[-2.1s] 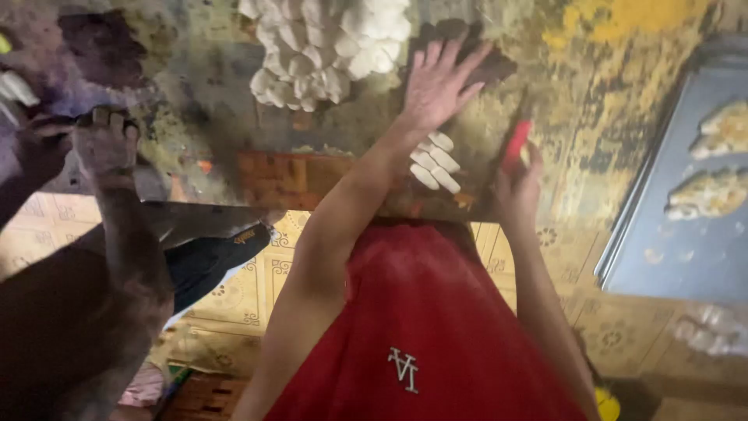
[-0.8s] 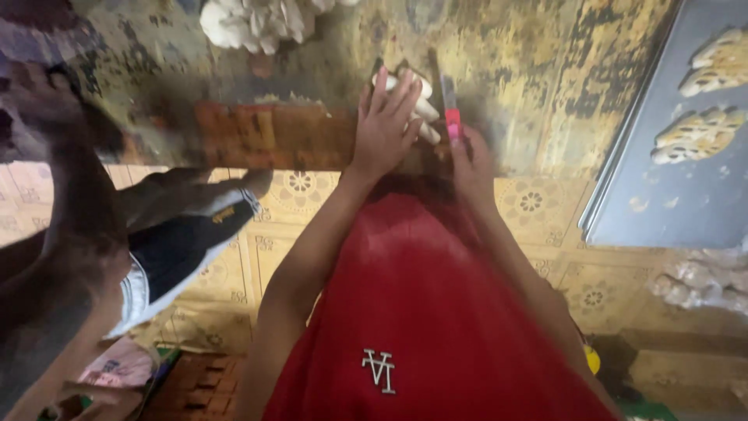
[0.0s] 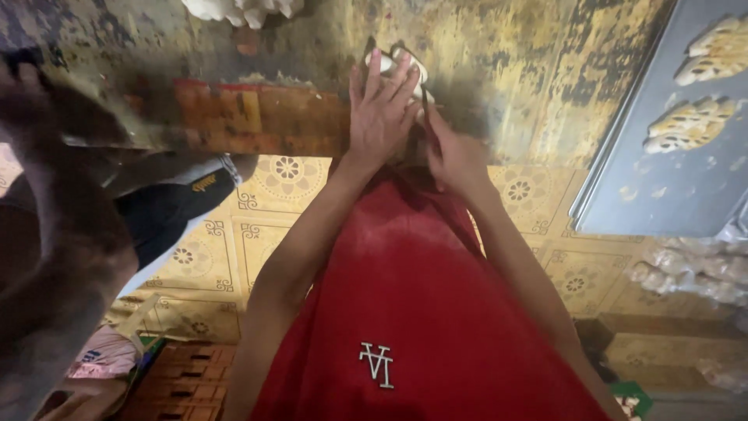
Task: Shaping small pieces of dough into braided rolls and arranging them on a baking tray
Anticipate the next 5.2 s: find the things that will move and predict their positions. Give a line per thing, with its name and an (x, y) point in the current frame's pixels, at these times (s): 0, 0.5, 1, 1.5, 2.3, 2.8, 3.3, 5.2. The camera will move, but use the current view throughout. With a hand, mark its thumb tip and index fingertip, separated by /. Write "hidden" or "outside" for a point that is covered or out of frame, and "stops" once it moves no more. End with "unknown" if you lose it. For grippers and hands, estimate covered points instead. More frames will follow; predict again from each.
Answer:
red utility knife: (429, 126) (427, 122) (425, 116) hidden hidden hidden hidden (528, 79)
braided cluster of dough rolls: (409, 84) (404, 75) (406, 88) (410, 87) (407, 82) (406, 84) (409, 83) outside
left hand: (418, 100)/(416, 71) (411, 92)/(413, 64) (409, 99)/(411, 68) (409, 104)/(411, 73) (390, 98)/(391, 68) (390, 100)/(391, 72) (384, 102)/(386, 75) outside
right hand: (431, 142)/(426, 100) (422, 123)/(421, 82) (432, 131)/(427, 98) (433, 166)/(420, 139) (403, 119)/(402, 86) (386, 186)/(403, 150) (396, 137)/(391, 93) (624, 65)/(620, 58)

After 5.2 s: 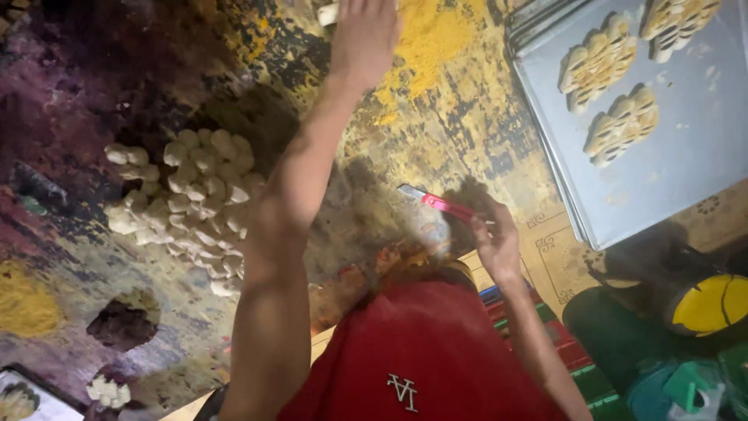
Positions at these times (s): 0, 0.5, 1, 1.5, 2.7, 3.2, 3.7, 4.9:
red utility knife: (442, 205) (456, 213) (466, 193) stops
braided cluster of dough rolls: (334, 14) (354, 6) (540, 137) (706, 78) stops
pile of yellow crumbs: (423, 44) (423, 44) (423, 44) (423, 44) (381, 57) (380, 93) (411, 88) (411, 88)
left hand: (405, 23)/outside (366, 10)/outside (593, 113)/(582, 102) outside (367, 154)/(352, 140) (368, 153)/(354, 140) (371, 156)/(358, 143) (245, 236)/(226, 226)
right hand: (473, 219)/(479, 192) (482, 212)/(479, 192) (619, 158)/(636, 135) outside outside (376, 40)/(367, 18) unknown

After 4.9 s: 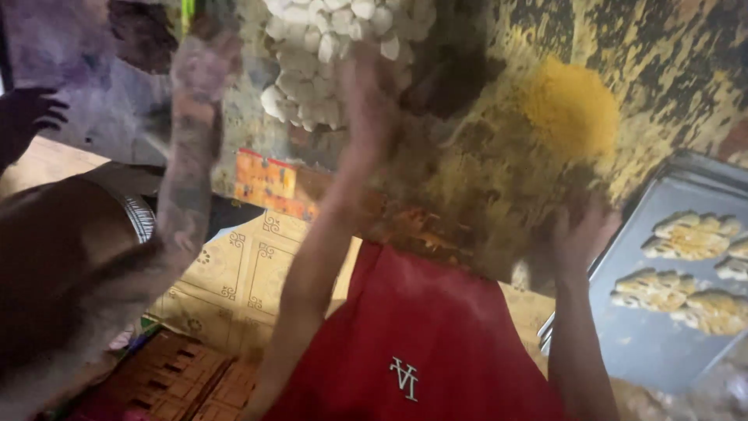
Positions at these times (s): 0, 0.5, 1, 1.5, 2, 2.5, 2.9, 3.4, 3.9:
small white dough piece: hidden hidden (391, 144) (428, 196) (448, 205) (443, 211) (443, 199) (440, 216) (433, 213)
left hand: (384, 85)/(382, 61) (369, 92)/(363, 57) (379, 141)/(383, 129) (426, 199)/(424, 189) (440, 213)/(442, 202) (440, 213)/(442, 209) (434, 220)/(440, 212) (436, 221)/(439, 213) (410, 219)/(420, 196)
right hand: (562, 206)/(584, 192) (450, 134)/(453, 116) (428, 110)/(433, 106) (444, 178)/(446, 176) (443, 236)/(444, 219) (440, 217)/(448, 218) (448, 219)/(445, 212) (447, 225)/(447, 225) (437, 229)/(437, 225)

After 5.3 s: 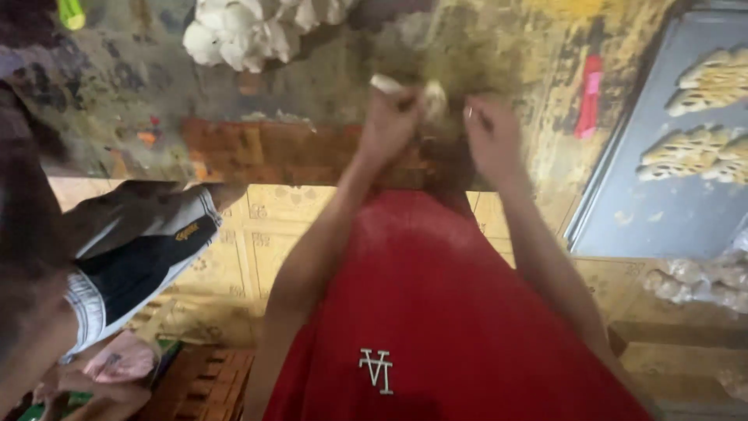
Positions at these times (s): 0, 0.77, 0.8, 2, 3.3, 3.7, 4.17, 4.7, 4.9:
small white dough piece: (434, 101) (440, 128) (439, 120) (439, 136) (415, 84) stops
small white dough piece: hidden hidden hidden hidden hidden (346, 20) outside (443, 130) (439, 129)
left hand: (432, 98)/(432, 97) (438, 142)/(440, 122) (437, 142)/(441, 124) (443, 148)/(446, 128) outside (332, 30)/(330, 15) outside (442, 142)/(442, 129) (445, 144)/(437, 126)
right hand: (466, 107)/(462, 97) (451, 131)/(453, 133) (450, 132)/(453, 133) (452, 146)/(452, 135) (443, 92)/(441, 78) (436, 14)/(433, 5) (414, 24)/(417, 25) (452, 148)/(454, 132) (446, 155)/(447, 146)

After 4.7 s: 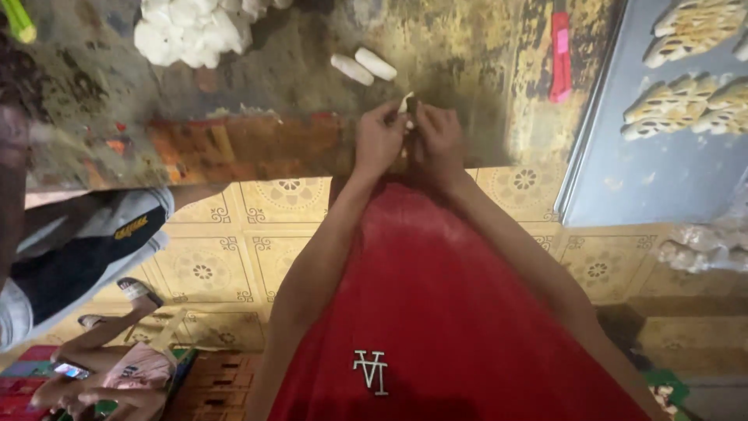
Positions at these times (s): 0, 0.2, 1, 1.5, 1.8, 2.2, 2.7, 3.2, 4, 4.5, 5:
small white dough piece: (406, 105) (402, 102) (406, 107) (408, 112) (405, 114) (405, 129) (364, 97) stops
small white dough piece: hidden hidden hidden hidden hidden hidden hidden hidden outside (385, 122) (506, 142)
left hand: (406, 118)/(406, 105) (410, 119)/(399, 102) (396, 130)/(396, 106) (406, 132)/(403, 115) (407, 131)/(403, 109) (404, 136)/(404, 120) (365, 151)/(361, 126) (221, 21)/(215, 11) outside (387, 134)/(387, 121) (502, 156)/(500, 144)
right hand: (414, 122)/(414, 105) (409, 130)/(408, 120) (409, 131)/(406, 108) (412, 130)/(415, 123) (412, 127)/(412, 118) (415, 138)/(415, 125) (369, 110)/(371, 101) (383, 92)/(383, 82) (361, 6)/outside (398, 147)/(393, 128) (485, 165)/(489, 157)

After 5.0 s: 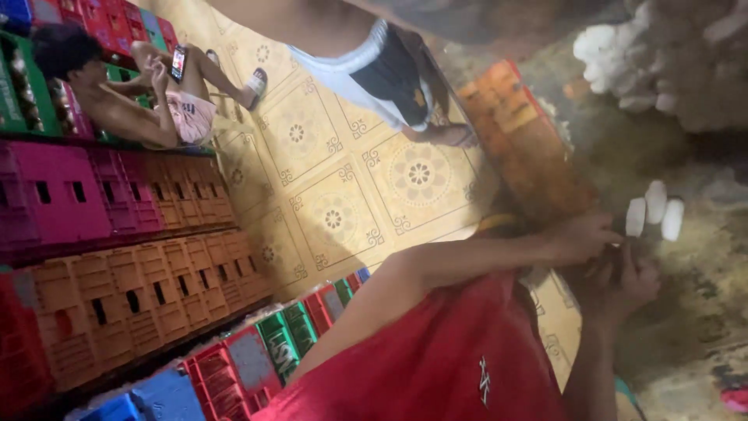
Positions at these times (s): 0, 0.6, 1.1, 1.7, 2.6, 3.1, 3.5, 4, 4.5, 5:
small white dough piece: (616, 246) (610, 254) (583, 220) (526, 168) (557, 127) stops
small white dough piece: hidden hidden hidden hidden hidden (538, 44) outside (546, 152) (543, 161) (533, 154)
left hand: (606, 255)/(613, 244) (592, 250)/(606, 237) (572, 218)/(576, 203) (532, 175)/(543, 157) (490, 76)/(496, 56) (539, 33)/(535, 27) outside (542, 153)/(547, 144) (524, 159)/(539, 144) (522, 159)/(535, 144)
right hand: (602, 251)/(610, 247) (593, 239)/(604, 241) (571, 220)/(581, 220) (540, 178)/(544, 167) (579, 136)/(592, 134) (626, 14)/outside (616, 16)/(614, 20) (558, 167)/(567, 153) (553, 172)/(551, 151) (534, 162)/(540, 147)

